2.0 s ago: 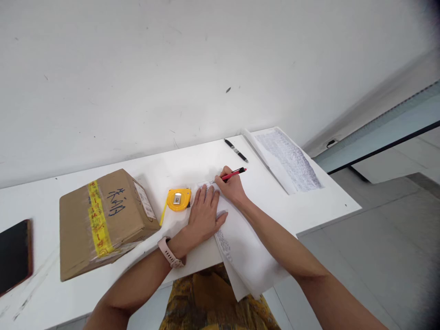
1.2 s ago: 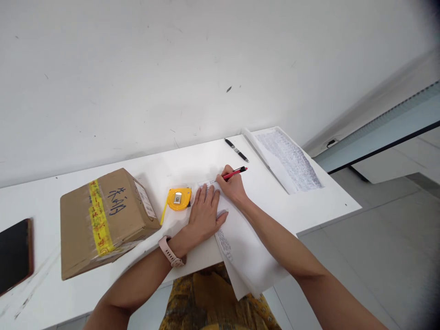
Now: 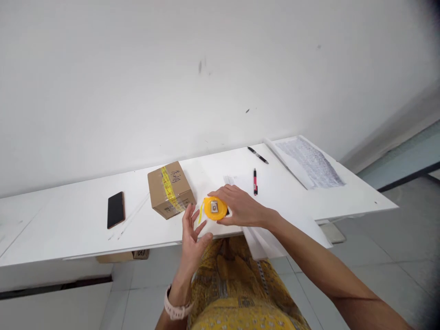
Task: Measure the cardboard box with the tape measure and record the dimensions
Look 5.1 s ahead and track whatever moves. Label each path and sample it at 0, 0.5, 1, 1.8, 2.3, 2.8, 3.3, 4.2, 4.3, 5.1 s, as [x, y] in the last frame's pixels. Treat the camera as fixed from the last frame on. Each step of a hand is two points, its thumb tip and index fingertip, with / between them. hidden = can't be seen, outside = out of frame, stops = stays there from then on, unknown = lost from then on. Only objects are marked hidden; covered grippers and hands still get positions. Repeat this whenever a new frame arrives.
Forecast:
yellow tape measure: [214, 208] [202, 229] [197, 252] [205, 241] [191, 233] [191, 232] [179, 230] [140, 229] [147, 234] [149, 224]
left hand: [210, 231]/[193, 205] [198, 228]/[199, 217] [187, 252]/[202, 238] [185, 235]/[198, 221] [176, 215]/[186, 207] [180, 206]/[187, 203] [170, 204]/[175, 208] [151, 204]/[153, 212] [159, 207]/[160, 217] [172, 203]/[169, 213]
right hand: [217, 219]/[207, 199] [211, 226]/[205, 217] [168, 166]/[178, 172] [161, 168]/[168, 170] [163, 168]/[171, 170] [162, 167]/[171, 169] [166, 162]/[174, 167] [186, 182]/[189, 184] [196, 184]/[197, 186] [210, 163]/[212, 164]

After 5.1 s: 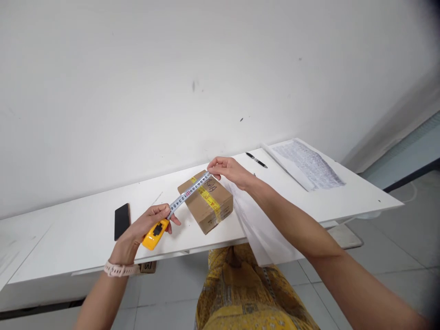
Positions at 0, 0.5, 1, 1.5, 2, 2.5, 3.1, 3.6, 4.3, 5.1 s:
yellow tape measure: [155, 234] [159, 230] [160, 228] [159, 226] [160, 225] [168, 237] [178, 248] [218, 265] [220, 261] [206, 269]
cardboard box with yellow tape: [206, 201] [206, 201] [206, 201] [206, 201] [206, 201] [206, 201] [208, 203] [210, 200] [212, 199] [198, 196]
left hand: [176, 212]/[173, 222] [181, 212]/[183, 217] [182, 210]/[185, 212] [180, 213]/[186, 214] [182, 211]/[185, 213] [183, 213]/[179, 217] [178, 218]/[172, 226] [214, 223]/[214, 231] [214, 223]/[213, 231] [198, 237]/[200, 241]
right hand: [209, 172]/[211, 173] [217, 183]/[219, 183] [215, 183]/[213, 181] [212, 184]/[211, 179] [214, 185]/[213, 180] [224, 180]/[219, 182] [213, 182]/[218, 181] [219, 179]/[210, 172] [219, 178]/[205, 177] [209, 209]/[199, 208]

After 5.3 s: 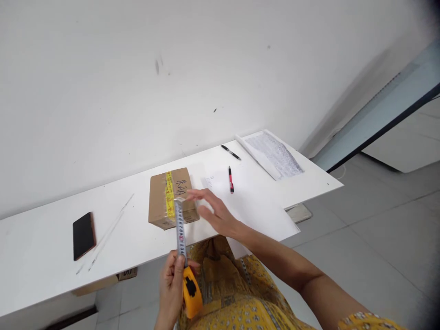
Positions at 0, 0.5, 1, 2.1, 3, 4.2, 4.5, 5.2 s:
yellow tape measure: [192, 292] [225, 298] [208, 277] [163, 192] stops
red pen: [231, 180] [231, 180] [231, 180] [229, 162] [225, 171] stops
left hand: [184, 254]/[188, 260] [225, 261]/[231, 269] [223, 281]/[207, 253] [229, 197]/[223, 186] [230, 198]/[219, 183] stops
right hand: [196, 208]/[186, 196] [231, 207]/[230, 207] [219, 241]/[217, 239] [219, 159]/[220, 168] [213, 175]/[218, 177] stops

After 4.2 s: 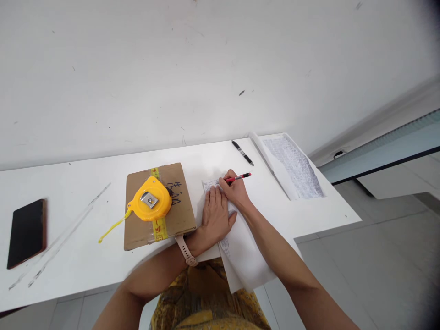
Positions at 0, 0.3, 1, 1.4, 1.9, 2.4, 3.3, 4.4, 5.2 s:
yellow tape measure: [151, 200] [151, 200] [151, 200] [151, 200] [151, 200] [151, 200] [154, 197] [190, 316] [181, 290]
red pen: [236, 178] [237, 178] [236, 178] [238, 177] [238, 177] [238, 176] [247, 210] hidden [257, 223]
left hand: [234, 211]/[223, 190] [234, 211]/[223, 190] [234, 211]/[223, 190] [234, 211]/[223, 191] [234, 211]/[223, 191] [234, 212]/[223, 191] [168, 208]/[142, 184] outside/[187, 280] outside/[191, 286]
right hand: [220, 180]/[226, 183] [219, 180]/[226, 183] [220, 180]/[227, 183] [221, 180]/[227, 183] [223, 179]/[229, 182] [223, 180]/[229, 183] [246, 188]/[234, 179] [166, 152]/[181, 163] [160, 170]/[172, 176]

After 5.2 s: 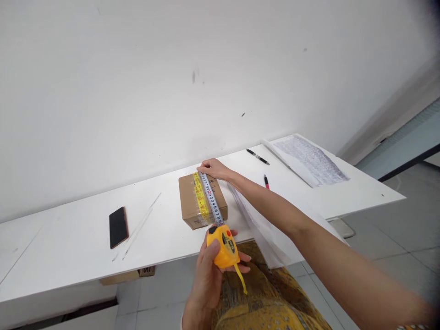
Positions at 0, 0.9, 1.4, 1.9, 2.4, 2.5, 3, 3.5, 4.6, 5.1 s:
yellow tape measure: [223, 247] [195, 259] [157, 207] [159, 199] [170, 201] [170, 200] [163, 203] [165, 202] [192, 263] [209, 284]
left hand: [218, 238]/[227, 229] [201, 280]/[204, 239] [152, 208]/[165, 202] [154, 190]/[163, 192] [166, 191]/[174, 191] [166, 191]/[174, 191] [160, 195]/[168, 193] [164, 195]/[171, 194] [197, 276]/[205, 234] [212, 310]/[215, 260]
right hand: [198, 170]/[205, 174] [225, 170]/[226, 179] [230, 200]/[235, 208] [222, 195]/[224, 200] [221, 196]/[220, 192] [220, 195]/[221, 193] [220, 195]/[225, 197] [220, 195]/[225, 198] [221, 207]/[224, 217] [222, 195]/[212, 191]

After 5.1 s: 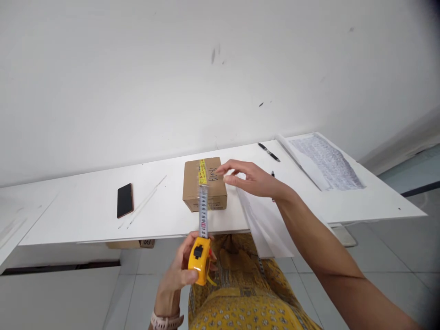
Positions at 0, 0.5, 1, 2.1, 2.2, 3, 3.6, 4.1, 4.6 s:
yellow tape measure: [199, 259] [185, 224] [180, 194] [210, 204] [207, 203] [205, 204] [206, 205] [201, 218] [215, 253]
cardboard box with yellow tape: [205, 184] [207, 184] [201, 172] [199, 165] [199, 165] [199, 165] [199, 165] [199, 170] [205, 171]
left hand: [199, 276]/[208, 239] [187, 227]/[187, 207] [184, 196]/[179, 180] [215, 205]/[209, 191] [213, 205]/[206, 188] [209, 207]/[206, 187] [209, 208]/[207, 187] [203, 223]/[203, 198] [218, 268]/[215, 230]
right hand: [223, 181]/[214, 176] [216, 192]/[210, 175] [200, 152]/[200, 157] [195, 144]/[199, 150] [196, 143]/[200, 150] [196, 143]/[198, 150] [196, 145]/[197, 151] [198, 150]/[198, 157] [255, 183]/[238, 179]

